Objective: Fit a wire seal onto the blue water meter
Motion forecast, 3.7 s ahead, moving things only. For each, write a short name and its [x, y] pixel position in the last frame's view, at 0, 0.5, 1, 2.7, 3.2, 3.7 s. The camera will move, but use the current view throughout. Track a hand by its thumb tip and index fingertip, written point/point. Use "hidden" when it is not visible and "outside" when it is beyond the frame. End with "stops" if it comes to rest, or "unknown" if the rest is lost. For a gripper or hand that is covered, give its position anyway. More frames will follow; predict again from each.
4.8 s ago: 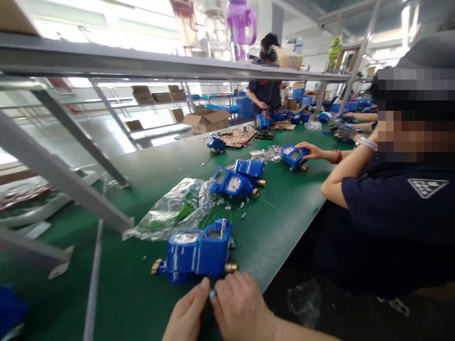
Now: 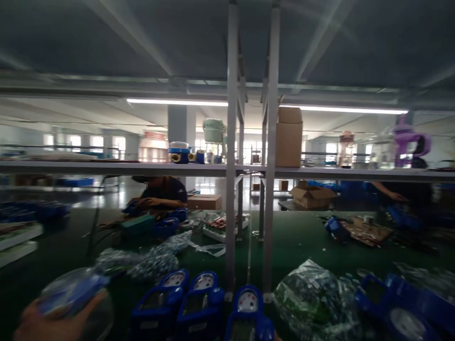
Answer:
clear water bottle with blue lid: hidden hidden hidden [393, 162] outside hidden

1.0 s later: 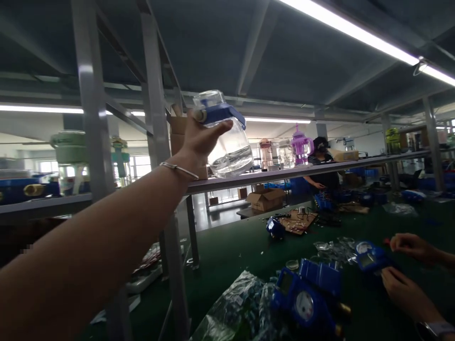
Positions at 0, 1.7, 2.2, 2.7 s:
clear water bottle with blue lid: hidden [223, 190] outside hidden

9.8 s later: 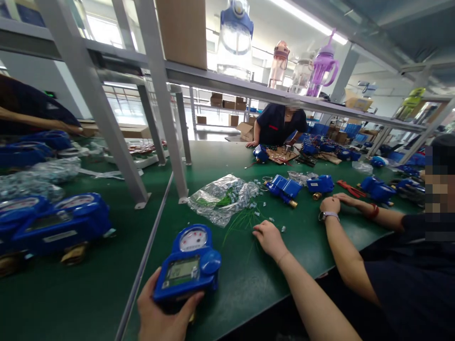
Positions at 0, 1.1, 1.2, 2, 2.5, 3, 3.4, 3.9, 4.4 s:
blue water meter: [186, 267] [226, 250] [227, 250] [231, 250] stops
green wire seal with pale blue tag: hidden [234, 262] [235, 261] [224, 269] [207, 284] [220, 282] [230, 292] [228, 304] [226, 306]
left hand: [195, 285]/[155, 271] [222, 298]/[208, 256] [213, 291]/[202, 259] [206, 274]/[209, 289] [205, 286]/[206, 295] [169, 325]/[168, 330] [181, 309]/[181, 317] [210, 310]/[205, 323] [208, 310]/[202, 325]
right hand: [250, 227]/[251, 223] [242, 266]/[236, 264] [242, 262]/[237, 260] [231, 269]/[229, 272] [224, 286]/[208, 273] [244, 299]/[240, 291] [238, 302]/[240, 281] [233, 312]/[234, 291] [231, 314]/[231, 293]

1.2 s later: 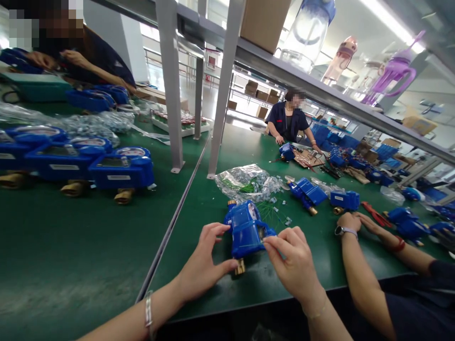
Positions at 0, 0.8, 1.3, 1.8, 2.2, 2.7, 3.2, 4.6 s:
green wire seal with pale blue tag: [262, 242] [249, 245] [228, 254] [243, 256] [255, 268] [250, 277] [248, 278] [246, 280]
left hand: [235, 261]/[230, 230] [229, 244]/[228, 258] [225, 255]/[225, 263] [197, 276]/[199, 280] [217, 266]/[211, 273] [233, 277]/[226, 286] [231, 276]/[223, 286] [251, 282]/[250, 281]
right hand: [268, 245]/[264, 242] [256, 247]/[254, 250] [245, 260]/[232, 244] [262, 278]/[258, 270] [259, 279]/[260, 261] [257, 285]/[256, 268] [255, 286]/[253, 269] [240, 297]/[258, 267]

